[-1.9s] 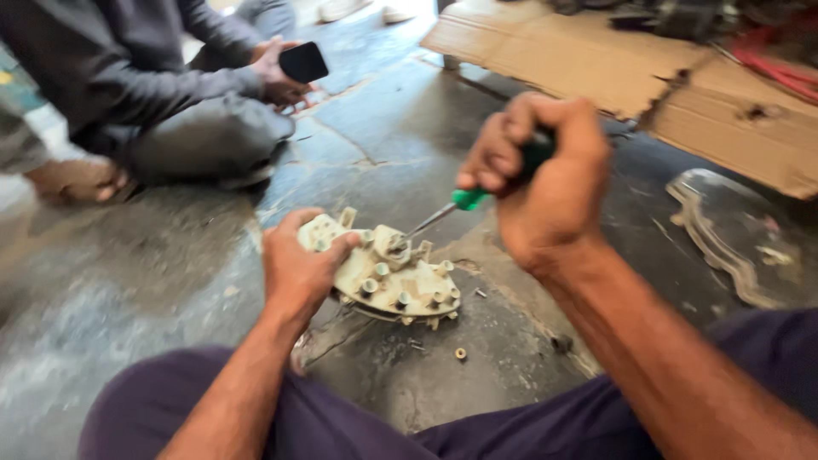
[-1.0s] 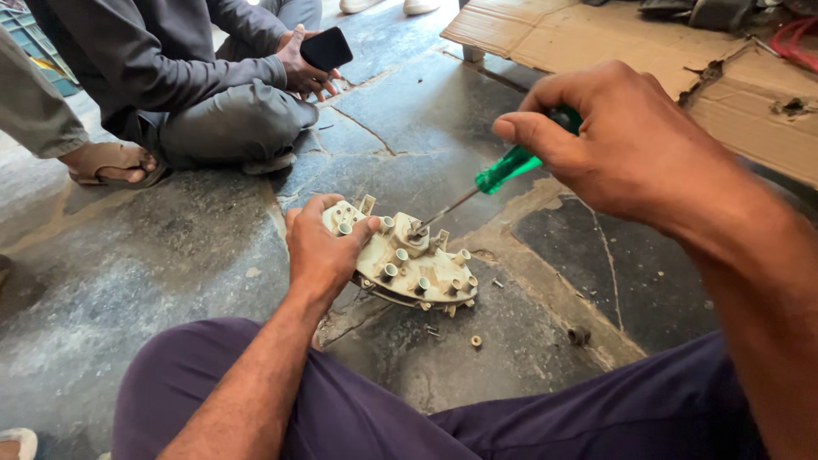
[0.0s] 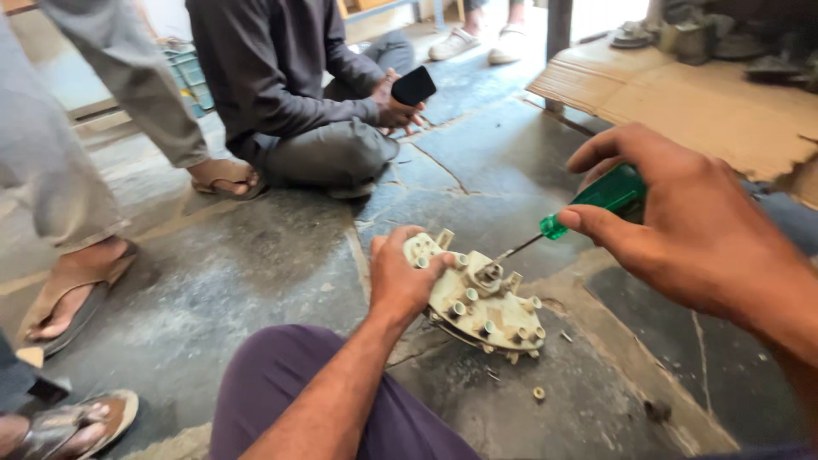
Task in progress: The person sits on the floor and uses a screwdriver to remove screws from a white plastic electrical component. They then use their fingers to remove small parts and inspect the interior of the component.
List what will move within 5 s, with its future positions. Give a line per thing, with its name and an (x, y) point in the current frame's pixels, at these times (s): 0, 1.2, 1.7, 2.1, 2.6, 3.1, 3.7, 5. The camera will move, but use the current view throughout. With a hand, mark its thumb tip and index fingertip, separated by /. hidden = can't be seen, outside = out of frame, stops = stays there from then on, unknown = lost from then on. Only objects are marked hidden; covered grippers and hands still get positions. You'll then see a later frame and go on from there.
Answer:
white plastic instrument cluster: (476, 296) (490, 297) (482, 295) (484, 296) (493, 301) (499, 306) (514, 310) (516, 300)
green-handled screwdriver: (567, 220) hidden hidden hidden (626, 368) stops
left hand: (448, 259)/(417, 233) (468, 262)/(441, 227) (476, 265)/(449, 223) (478, 267)/(452, 224) (491, 283)/(470, 229) (501, 292)/(479, 234) (514, 304)/(500, 242) (504, 291)/(479, 231)
right hand: (559, 217)/(583, 167) (533, 272)/(551, 286) (506, 276)/(520, 315) (505, 292)/(545, 322) (515, 301)/(549, 335) (520, 318)/(563, 355) (536, 328)/(562, 358) (558, 301)/(563, 322)

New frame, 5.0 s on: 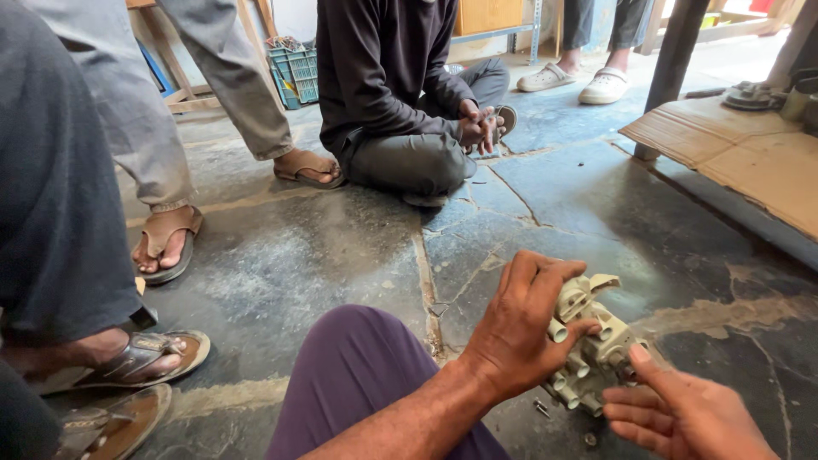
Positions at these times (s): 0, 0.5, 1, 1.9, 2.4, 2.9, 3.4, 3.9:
left hand: (592, 330)/(579, 263) (593, 333)/(578, 266) (593, 334)/(577, 268) (601, 342)/(593, 274) (605, 343)/(599, 278) (603, 340)/(594, 273) (598, 338)/(587, 272) (601, 340)/(593, 275)
right hand: (634, 354)/(632, 378) (621, 361)/(616, 377) (613, 365)/(631, 365) (619, 372)/(632, 388) (628, 371)/(622, 403) (641, 360)/(629, 386) (614, 380)/(639, 374) (621, 371)/(623, 395)

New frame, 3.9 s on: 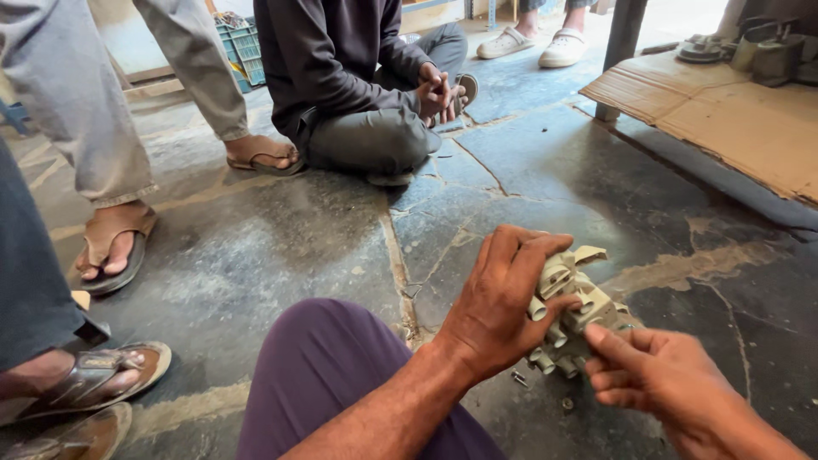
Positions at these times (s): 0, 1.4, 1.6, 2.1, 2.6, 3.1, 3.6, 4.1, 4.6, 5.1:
white plastic instrument cluster: (573, 309) (597, 282) (597, 288) (605, 293) (600, 269) (594, 268) (572, 275) (575, 265) (604, 271) (594, 269)
left hand: (576, 304)/(565, 239) (571, 256)/(539, 240) (586, 289)/(545, 259) (603, 321)/(538, 241) (597, 282)/(541, 238) (593, 277)/(551, 246) (566, 276)/(542, 262) (565, 275)/(556, 261) (593, 274)/(581, 264) (574, 277)/(565, 263)
right hand: (597, 331)/(599, 354) (653, 298)/(621, 321) (648, 304)/(617, 325) (619, 344)/(607, 343) (661, 282)/(614, 312) (660, 288)/(639, 289) (613, 308)/(616, 291) (628, 283)/(607, 297) (673, 274)/(633, 308) (637, 298)/(634, 289)

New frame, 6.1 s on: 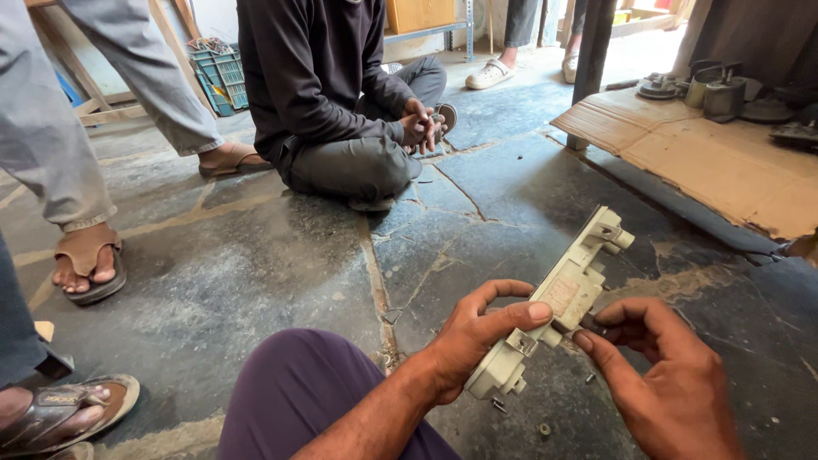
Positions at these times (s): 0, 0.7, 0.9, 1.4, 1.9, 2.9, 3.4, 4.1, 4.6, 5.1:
white plastic instrument cluster: (555, 299) (556, 301) (558, 304) (562, 313) (567, 318) (557, 312) (562, 315) (563, 306) (592, 320) (578, 306)
left hand: (535, 308)/(527, 295) (534, 306)/(530, 298) (538, 307)/(532, 296) (541, 314)/(543, 319) (549, 319)/(548, 326) (536, 308)/(553, 327) (542, 311)/(560, 333) (548, 308)/(541, 299) (580, 350)/(533, 281) (569, 332)/(522, 273)
right hand: (589, 345)/(604, 325) (584, 341)/(603, 321) (615, 314)/(590, 351) (593, 343)/(609, 326) (600, 346)/(616, 335) (600, 340)/(620, 322) (600, 342)/(615, 330) (606, 327)/(608, 323) (625, 333)/(602, 370) (625, 320)/(584, 361)

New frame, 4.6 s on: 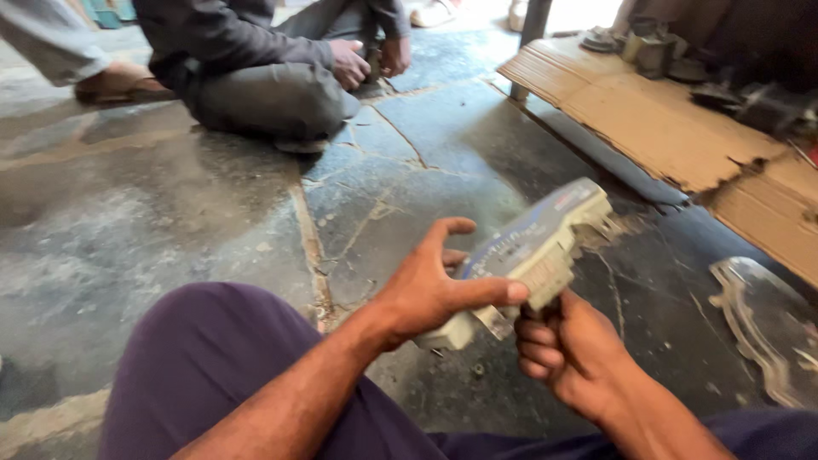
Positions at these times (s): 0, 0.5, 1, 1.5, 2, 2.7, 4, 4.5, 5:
white plastic instrument cluster: (521, 261) (509, 247) (495, 243) (496, 247) (484, 246) stops
left hand: (512, 290)/(465, 225) (501, 273)/(454, 217) (480, 241)/(457, 227) (482, 245)/(452, 228) (475, 240)/(445, 237) (479, 233)/(496, 258) (481, 243)/(478, 264) (479, 254)/(442, 231) (476, 256)/(439, 238)
right hand: (550, 271)/(528, 308) (552, 259)/(514, 301) (550, 262)/(541, 297) (549, 248)/(528, 289) (551, 242)/(534, 271) (550, 252)/(534, 261) (541, 252)/(513, 283) (535, 261)/(512, 275) (542, 262)/(525, 265)

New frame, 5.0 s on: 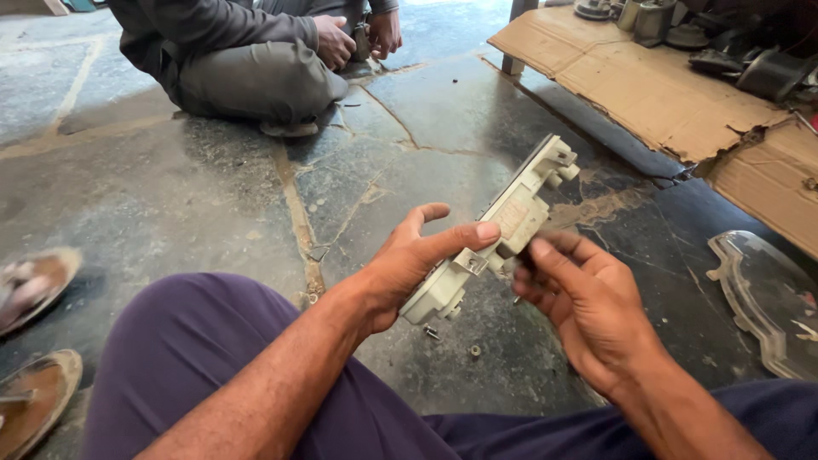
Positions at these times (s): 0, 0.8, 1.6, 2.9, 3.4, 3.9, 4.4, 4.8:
white plastic instrument cluster: (493, 230) (476, 276) (502, 263) (474, 254) (480, 258) (474, 256) (476, 260) (478, 265)
left hand: (480, 235)/(442, 218) (478, 244)/(489, 291) outside (493, 219)/(501, 263) (501, 217)/(489, 239) (487, 208)/(495, 246) (490, 219)/(478, 240) (493, 229)/(443, 224)
right hand: (548, 241)/(530, 244) (528, 274)/(516, 286) (557, 268)/(541, 274) (556, 241)/(560, 251) (547, 244)/(520, 259) (531, 257)/(525, 240) (533, 252)/(522, 252) (542, 242)/(514, 279)

